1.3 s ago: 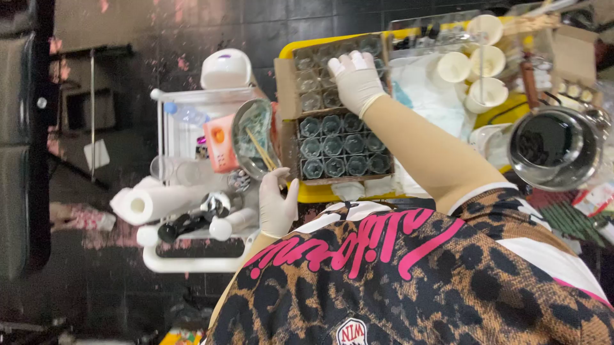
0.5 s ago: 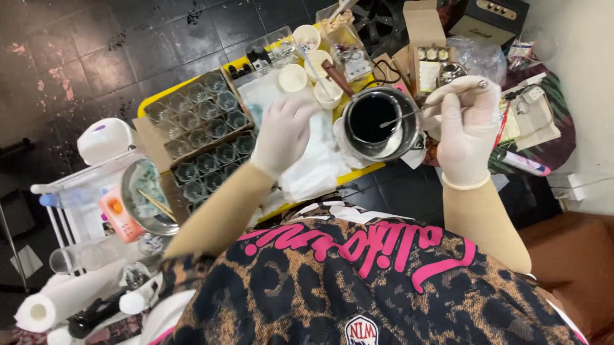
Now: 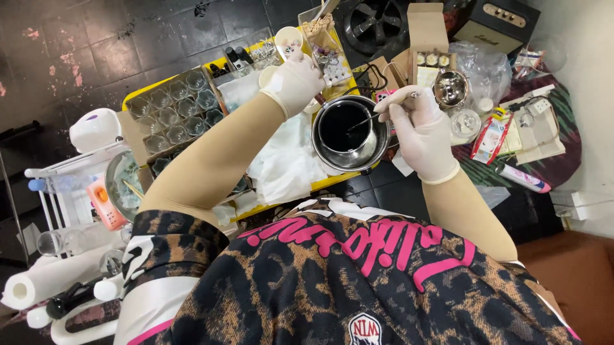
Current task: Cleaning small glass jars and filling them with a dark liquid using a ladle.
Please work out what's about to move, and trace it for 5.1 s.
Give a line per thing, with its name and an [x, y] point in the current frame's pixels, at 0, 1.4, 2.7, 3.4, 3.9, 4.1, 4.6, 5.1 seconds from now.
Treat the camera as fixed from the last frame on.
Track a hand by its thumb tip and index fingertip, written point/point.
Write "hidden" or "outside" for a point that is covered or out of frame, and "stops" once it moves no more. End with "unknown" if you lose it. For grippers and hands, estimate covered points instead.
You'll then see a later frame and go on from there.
small steel ladle pot with wooden handle: [343, 127] [343, 134] [309, 124] [285, 119] [233, 103] [219, 107] [241, 117] [238, 128]
long thin metal stirring spoon: [381, 112] [383, 109] [383, 105] [353, 107] [293, 101] [257, 107] [248, 116] [251, 119]
left hand: [301, 94]/[311, 86] [306, 149]/[295, 152] [279, 148]/[278, 157] [262, 138]/[264, 143] [221, 133]/[224, 140] [214, 140]/[216, 145] [241, 149]/[241, 156] [238, 162]/[242, 162]
right hand: [392, 107]/[392, 102] [399, 101]/[398, 94] [408, 98]/[412, 99] [374, 100]/[377, 100] [310, 93]/[311, 96] [272, 105]/[273, 106] [257, 116]/[254, 115] [261, 120]/[258, 118]

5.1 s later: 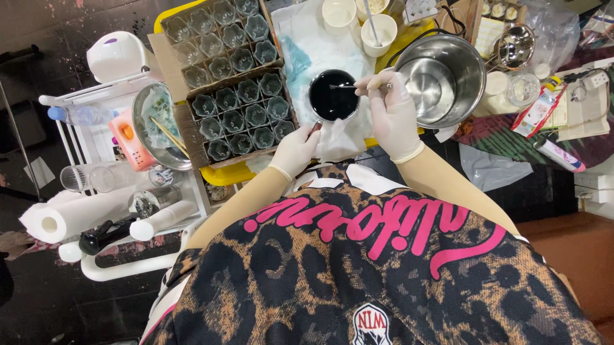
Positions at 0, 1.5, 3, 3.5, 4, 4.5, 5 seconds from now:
small steel ladle pot with wooden handle: [334, 95] [309, 65] [324, 87] [339, 103] [335, 99] [337, 100] [335, 92]
long thin metal stirring spoon: [361, 86] [369, 98] [372, 54] [385, 78] [378, 82] [376, 84] [386, 84]
left hand: [318, 133]/[317, 133] [291, 108]/[292, 120] [305, 129]/[303, 135] [321, 139]/[317, 144] [321, 137]/[319, 142] [313, 132]/[312, 134] [308, 122]/[304, 124]
right hand: [371, 89]/[371, 86] [371, 131]/[369, 127] [355, 81]/[359, 74] [374, 99]/[377, 87] [374, 105]/[375, 96] [373, 107]/[373, 100] [385, 105]/[385, 100]

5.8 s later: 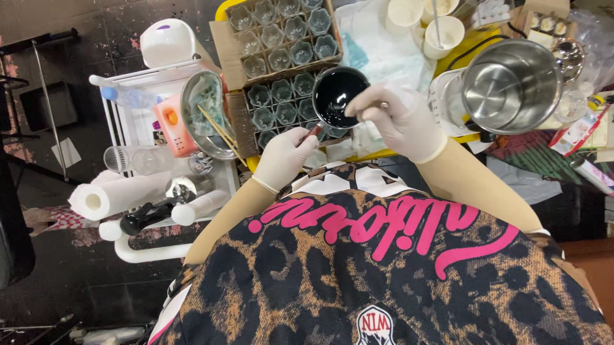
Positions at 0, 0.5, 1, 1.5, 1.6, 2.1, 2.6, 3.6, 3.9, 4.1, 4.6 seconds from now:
small steel ladle pot with wooden handle: [342, 98] [337, 98] [336, 95] [333, 93] [331, 93] [323, 89] [322, 78] [313, 69] [314, 68] stops
long thin metal stirring spoon: [359, 105] [367, 106] [369, 89] [372, 90] [384, 87] [375, 84] [381, 53] [354, 47] [347, 51] stops
left hand: [314, 139]/[313, 142] [311, 140]/[310, 143] [311, 140]/[310, 142] [312, 142]/[317, 145] [314, 142]/[317, 147] [313, 136]/[320, 144] [327, 124]/[336, 131] [324, 112]/[332, 117] stops
right hand: [358, 113]/[359, 107] [374, 104]/[371, 110] [376, 89]/[371, 91] [393, 89]/[384, 101] [409, 90]/[397, 97] [393, 84]/[385, 88] [400, 43]/[390, 53] [348, 42]/[349, 50] [344, 51]/[344, 54] stops

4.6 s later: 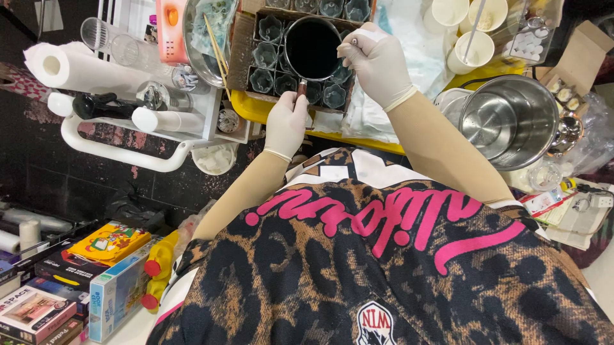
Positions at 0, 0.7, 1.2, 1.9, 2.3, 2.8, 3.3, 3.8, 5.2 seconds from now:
small steel ladle pot with wooden handle: [314, 48] [315, 48] [314, 49] [311, 59] [310, 67] [310, 70] [309, 70] [311, 70] [281, 69]
long thin metal stirring spoon: [347, 51] [349, 52] [350, 52] [362, 67] [350, 88] [348, 93] [349, 92] [353, 83] [317, 75]
left hand: [304, 97]/[304, 103] [305, 97]/[304, 102] [304, 97]/[306, 104] [298, 107]/[301, 113] [297, 114]/[300, 118] [297, 117]/[297, 120] [297, 116]/[298, 121] [297, 115]/[299, 119] [275, 115]/[280, 120]
right hand: [343, 48]/[342, 52] [344, 49]/[344, 53] [347, 46]/[346, 52] [360, 50]/[358, 61] [345, 76]/[346, 84] [339, 75]/[342, 82] [341, 74]/[342, 80] [350, 66]/[351, 76] [313, 71]/[316, 75]

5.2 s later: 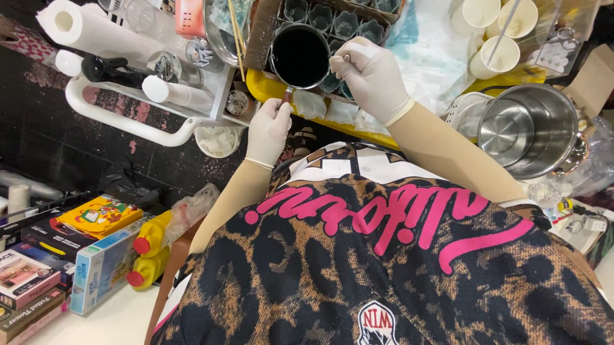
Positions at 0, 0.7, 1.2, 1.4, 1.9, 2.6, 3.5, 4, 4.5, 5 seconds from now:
small steel ladle pot with wooden handle: [299, 57] [302, 57] [303, 56] [303, 56] [303, 55] [306, 56] [308, 37] [313, 33] stops
long thin metal stirring spoon: [338, 66] [337, 66] [339, 64] [343, 60] [347, 59] [345, 63] [350, 41] stops
left hand: [288, 104]/[292, 110] [289, 105]/[290, 108] [290, 104]/[290, 107] [289, 104]/[292, 108] [289, 103]/[292, 108] [291, 104]/[291, 108] [294, 87]/[297, 93] [299, 83]/[298, 87] stops
right hand: [334, 61]/[336, 65] [333, 62]/[335, 67] [334, 59]/[336, 67] [339, 54]/[339, 62] [343, 52]/[343, 60] [342, 57]/[341, 63] [346, 34]/[348, 41] stops

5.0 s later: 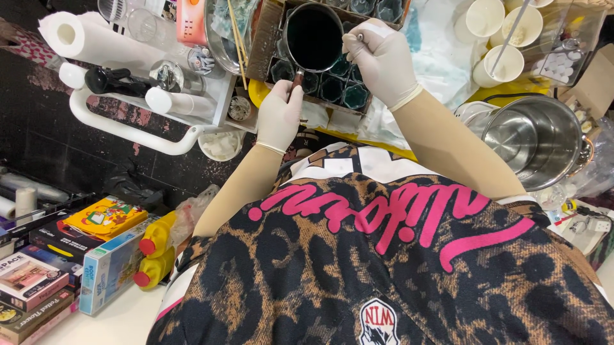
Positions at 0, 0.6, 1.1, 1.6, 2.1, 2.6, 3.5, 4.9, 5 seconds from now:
small steel ladle pot with wooden handle: [315, 38] [315, 39] [316, 38] [314, 22] [323, 11] [324, 9] [326, 9] [349, 9] [356, 10]
long thin metal stirring spoon: [351, 46] [352, 46] [358, 42] [369, 21] [367, 12] [369, 10] [369, 11] [402, 12] [406, 13]
left hand: [299, 87]/[298, 90] [300, 88]/[298, 90] [300, 87]/[305, 95] [300, 71]/[304, 79] [308, 60]/[308, 66] [308, 60]/[307, 65] [308, 58]/[306, 63] [323, 58]/[327, 64] [330, 60]/[333, 66]
right hand: [347, 39]/[347, 46] [348, 37]/[348, 45] [355, 33]/[354, 42] [365, 8]/[361, 22] [363, 2]/[361, 17] outside/[361, 12] [363, 0]/[360, 14] outside/[393, 10] outside/[395, 13]

